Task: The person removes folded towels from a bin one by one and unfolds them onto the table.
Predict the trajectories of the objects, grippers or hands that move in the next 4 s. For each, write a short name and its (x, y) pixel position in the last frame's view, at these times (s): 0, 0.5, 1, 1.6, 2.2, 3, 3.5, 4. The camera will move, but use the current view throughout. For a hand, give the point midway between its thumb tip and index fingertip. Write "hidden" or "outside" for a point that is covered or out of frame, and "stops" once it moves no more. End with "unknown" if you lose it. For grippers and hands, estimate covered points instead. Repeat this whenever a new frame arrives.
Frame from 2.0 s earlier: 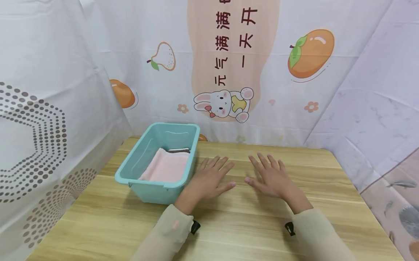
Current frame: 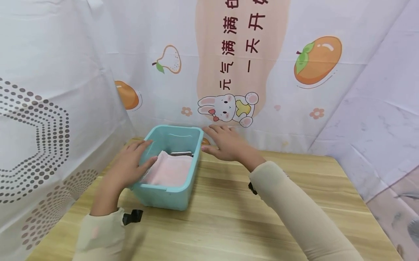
left hand: (151, 149) (138, 148) (130, 154) (127, 157) stops
right hand: (199, 138) (192, 140) (186, 142) (176, 140) (167, 143) (164, 148) (168, 152) (170, 156)

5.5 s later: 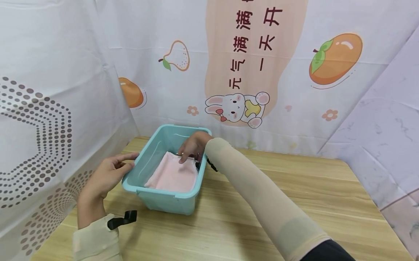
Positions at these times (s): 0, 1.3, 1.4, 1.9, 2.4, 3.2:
pink towel: (174, 174) (172, 174) (172, 173) (174, 169) (180, 154) (205, 122)
right hand: (176, 160) (176, 159) (175, 158) (175, 151) (177, 136) (208, 98)

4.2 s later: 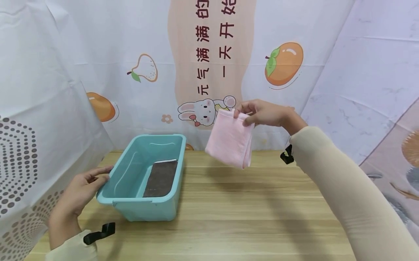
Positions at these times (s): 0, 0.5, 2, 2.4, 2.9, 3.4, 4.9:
pink towel: (231, 139) (252, 163) (264, 172) stops
left hand: (106, 172) (105, 172) (105, 171) (116, 159) (158, 149) (211, 150) (265, 183)
right hand: (239, 121) (260, 148) (281, 173) stops

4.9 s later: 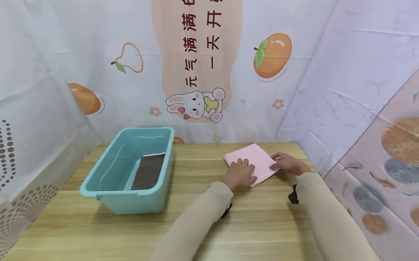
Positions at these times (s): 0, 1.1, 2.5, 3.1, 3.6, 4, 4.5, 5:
pink towel: (252, 162) (246, 172) (251, 177) (250, 175) (250, 174) (250, 174) (250, 175) (252, 177)
left hand: (254, 175) (239, 183) (241, 179) (266, 183) (273, 193) (273, 193) (263, 186) (243, 177)
right hand: (270, 166) (262, 180) (268, 173) stops

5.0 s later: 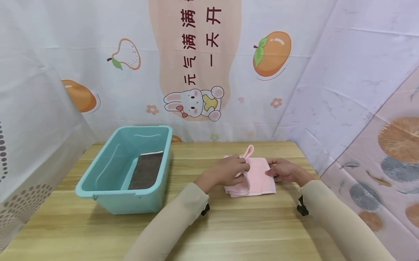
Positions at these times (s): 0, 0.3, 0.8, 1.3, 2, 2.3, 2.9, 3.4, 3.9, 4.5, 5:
pink towel: (251, 176) (246, 176) (237, 175) (231, 174) (233, 174) (233, 175) (234, 174) (235, 174) (237, 176) (239, 182) (239, 185)
left hand: (242, 176) (226, 174) (203, 176) (189, 186) (187, 190) (196, 187) (204, 187) (205, 187) (206, 189) (207, 195) (206, 199)
right hand: (264, 172) (264, 171) (264, 171) (266, 170) (270, 171) (268, 170) (268, 168) (270, 172) (274, 176) (281, 183) (280, 184)

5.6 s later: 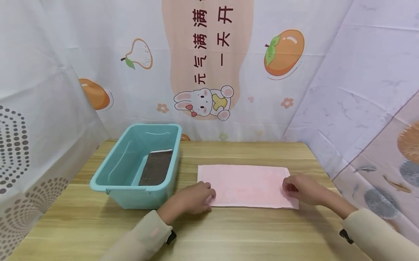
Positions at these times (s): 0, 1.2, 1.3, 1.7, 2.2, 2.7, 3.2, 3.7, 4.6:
pink towel: (247, 186) (246, 185) (246, 186) (247, 185) (247, 176) (245, 169) stops
left hand: (210, 206) (201, 198) (201, 192) (203, 172) (203, 146) (203, 132) (204, 130) (204, 135) (221, 145)
right hand: (287, 196) (295, 201) (294, 198) (292, 176) (288, 150) (285, 134) (280, 132) (275, 137) (249, 149)

